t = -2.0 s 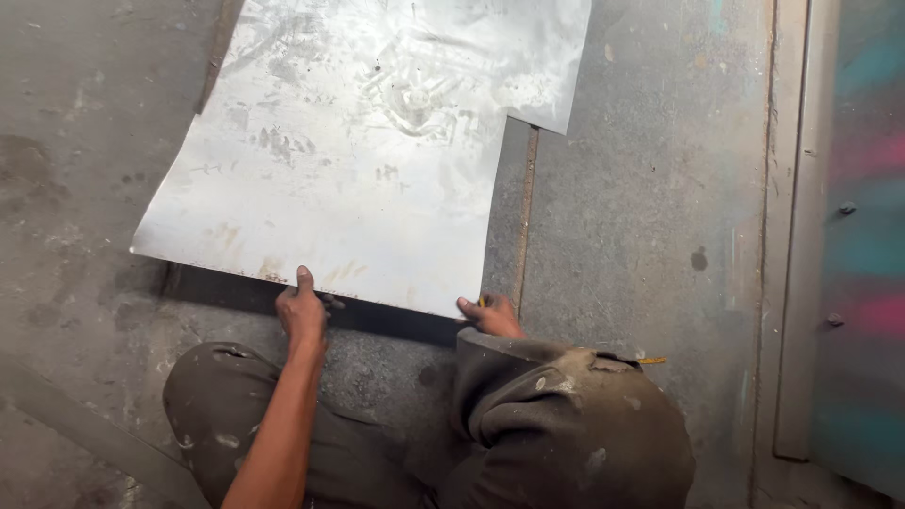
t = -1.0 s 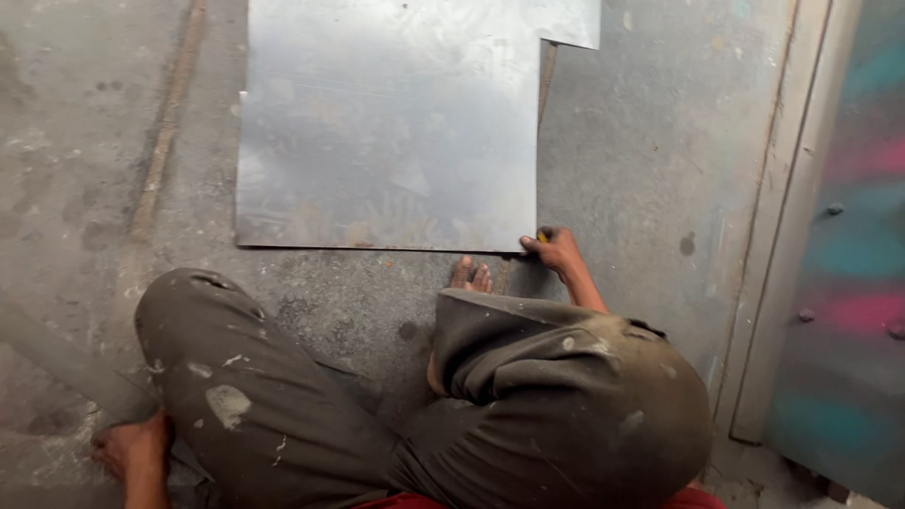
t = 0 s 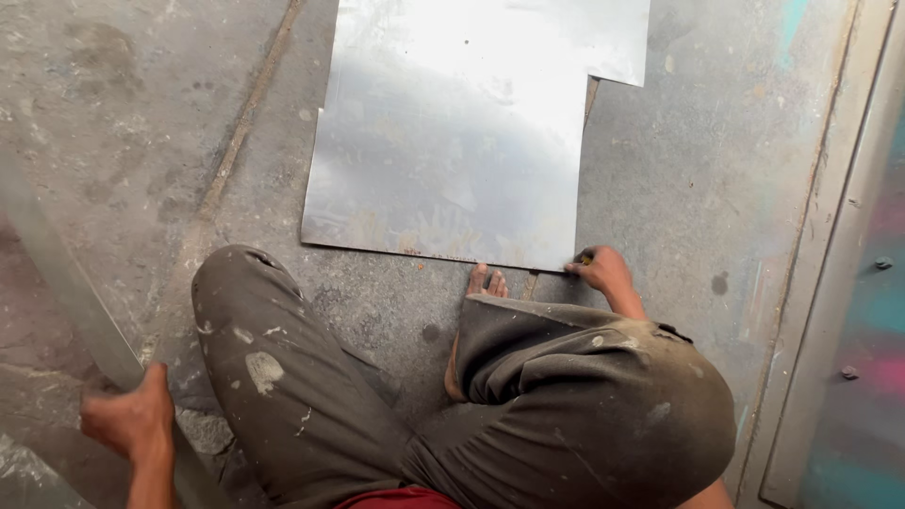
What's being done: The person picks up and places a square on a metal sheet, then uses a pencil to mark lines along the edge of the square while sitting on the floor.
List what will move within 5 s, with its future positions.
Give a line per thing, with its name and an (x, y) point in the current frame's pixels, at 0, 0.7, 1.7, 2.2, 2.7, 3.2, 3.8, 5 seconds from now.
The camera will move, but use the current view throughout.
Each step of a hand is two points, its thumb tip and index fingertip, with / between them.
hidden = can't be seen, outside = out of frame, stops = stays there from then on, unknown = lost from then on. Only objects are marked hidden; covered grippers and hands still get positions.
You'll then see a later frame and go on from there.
notched metal sheet: (455, 116) (411, 127) stops
L-shaped steel square: (88, 311) (589, 246) (549, 188) (574, 170) (592, 170) (616, 171) (618, 167) (649, 140)
left hand: (156, 371)/(126, 386) (414, 215)/(411, 183) (401, 283)/(410, 251) (400, 278)/(407, 260) (394, 278)/(406, 261) (404, 277)/(410, 259) (404, 276)/(410, 258) (420, 273)/(429, 249)
right hand: (566, 262)/(580, 257) (735, 195)/(707, 209) (499, 294)/(491, 271) (499, 293)/(488, 272) (494, 303)/(490, 274) (495, 293)/(490, 274) (495, 294)/(489, 276) (553, 267)/(549, 244)

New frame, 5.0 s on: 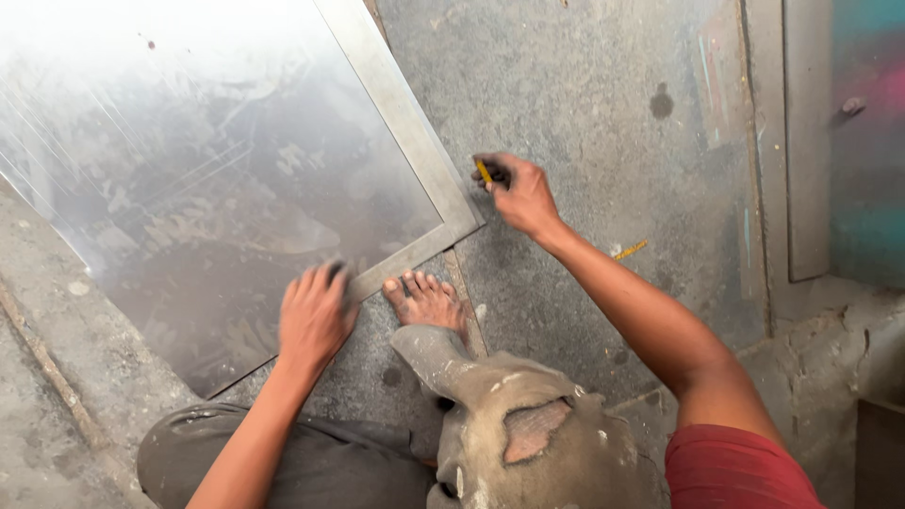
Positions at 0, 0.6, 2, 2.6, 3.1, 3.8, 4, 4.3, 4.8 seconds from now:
L-shaped steel square: (424, 156) (378, 78) (424, 170) (432, 146) (428, 151) (423, 159) (422, 161) (420, 160) (417, 155)
yellow pencil-like marker: (484, 171) (394, 53) (481, 214) hidden hidden hidden hidden hidden hidden
left hand: (354, 299)/(344, 268) (430, 177)/(397, 102) (414, 216)/(389, 161) (347, 302)/(333, 274) (337, 311)/(333, 286) (327, 322)/(333, 288) stops
right hand: (493, 184)/(472, 157) (402, 60)/(395, 41) (495, 234)/(484, 209) (464, 232)/(432, 218) (455, 238)/(430, 222) stops

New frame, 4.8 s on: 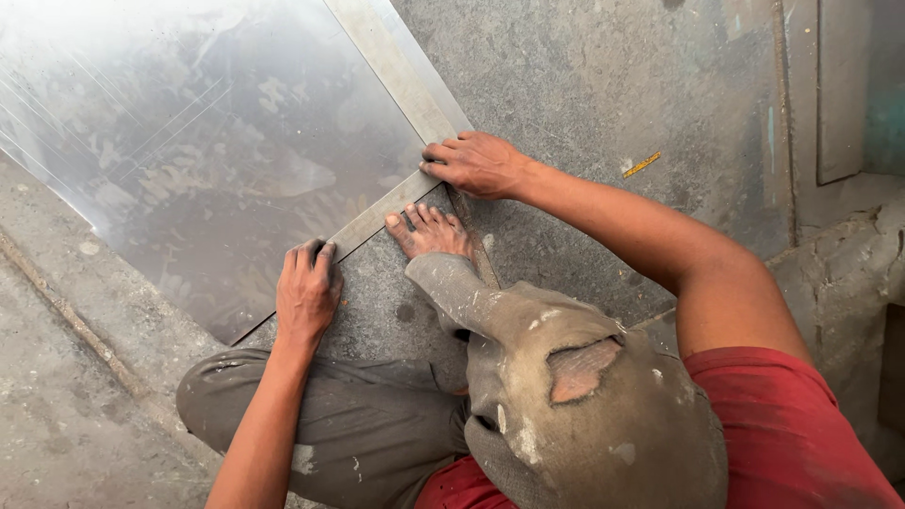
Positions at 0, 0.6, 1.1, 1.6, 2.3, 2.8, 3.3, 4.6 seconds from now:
L-shaped steel square: (402, 85) (413, 93) (409, 78) (384, 9) outside (365, 43) hidden (305, 76)
yellow pencil-like marker: hidden hidden (460, 53) outside (416, 50) (439, 109) hidden (610, 151)
yellow pencil-like marker: (642, 165) (642, 165) (642, 165) (642, 165) (642, 165) (642, 165) (642, 165) (685, 146)
left hand: (335, 270)/(330, 241) (337, 271)/(331, 244) (346, 217)/(339, 184) (428, 104)/(411, 44) (433, 105)/(408, 38) (393, 146)/(361, 93) unknown
right hand: (446, 173)/(428, 165) (450, 182)/(428, 168) (465, 59)/(456, 33) outside outside (464, 138)/(445, 91) (394, 156)/(383, 134) (685, 151)/(690, 144)

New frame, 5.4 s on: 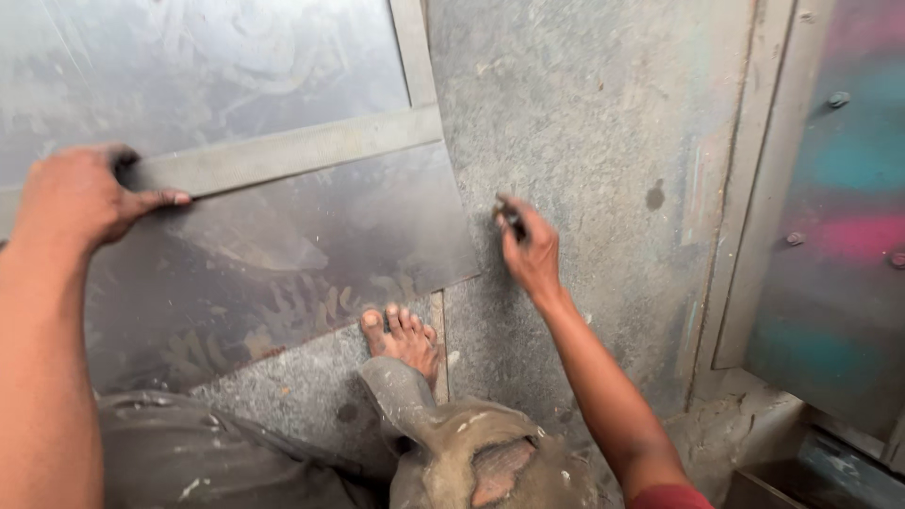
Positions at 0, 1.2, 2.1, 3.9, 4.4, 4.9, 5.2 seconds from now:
L-shaped steel square: (304, 150) (311, 148) (299, 150) (257, 176) (257, 172) (283, 161) (294, 157)
yellow pencil-like marker: (506, 215) (419, 153) (420, 198) (356, 204) (360, 201) (381, 215) (333, 218)
right hand: (500, 219)/(495, 204) (414, 159)/(416, 146) (428, 203)/(430, 194) (363, 206)/(370, 201) (366, 201)/(372, 199) (378, 220)/(379, 209) (327, 222)/(324, 206)

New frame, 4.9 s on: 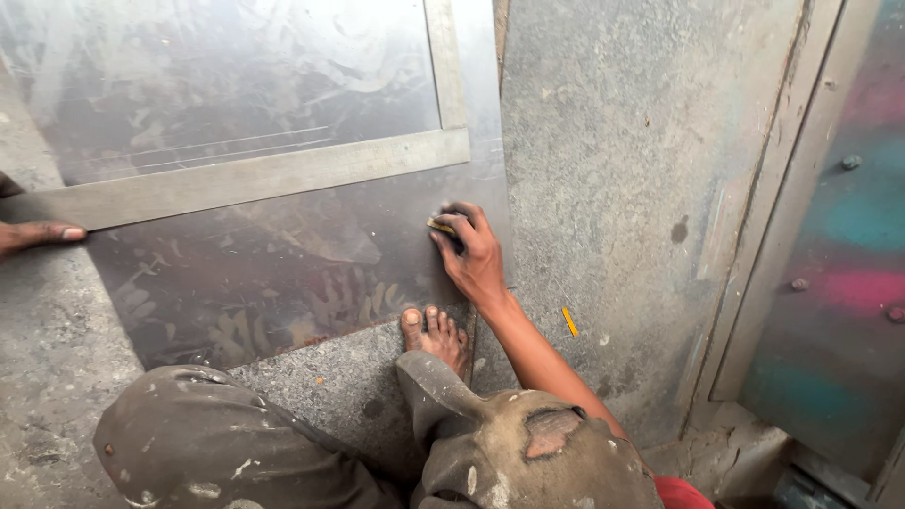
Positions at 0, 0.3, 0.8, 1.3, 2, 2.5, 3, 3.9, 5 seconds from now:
L-shaped steel square: (347, 167) (351, 164) (373, 159) (372, 168) (376, 164) (377, 167) (379, 172) (388, 169) (416, 266)
yellow pencil-like marker: (441, 226) (403, 223) (238, 232) (226, 229) (205, 224) (206, 223) (246, 256) (200, 224) (550, 224)
right hand: (438, 231)/(442, 220) (397, 226)/(399, 211) (245, 239)/(236, 223) (233, 238)/(220, 223) (216, 228)/(215, 221) (220, 225)/(216, 220) (261, 270)/(249, 265) (224, 228)/(222, 227) (518, 228)/(536, 212)

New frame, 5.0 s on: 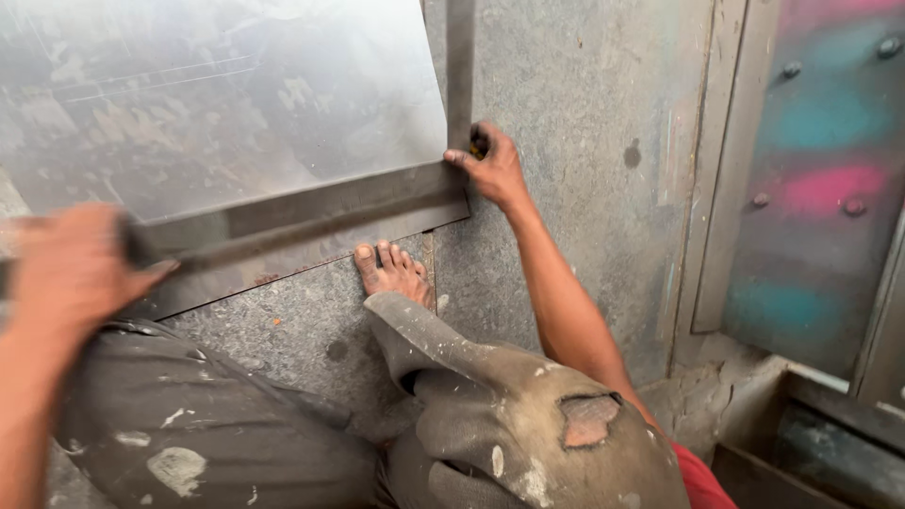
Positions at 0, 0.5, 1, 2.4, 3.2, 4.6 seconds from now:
L-shaped steel square: (339, 201) (328, 217) (333, 219) (327, 213) (326, 228) (308, 222)
yellow pencil-like marker: (477, 150) (494, 206) (488, 218) (441, 242) (433, 270) (407, 236)
left hand: (166, 271)/(116, 246) (222, 266)/(171, 240) (221, 275)/(164, 251) (225, 270)/(179, 235) (231, 268)/(186, 239) (117, 298)/(103, 308)
right hand: (444, 155)/(463, 140) (492, 214)/(491, 197) (482, 220)/(483, 211) (448, 255)/(447, 249) (439, 280)/(439, 271) (411, 239)/(415, 227)

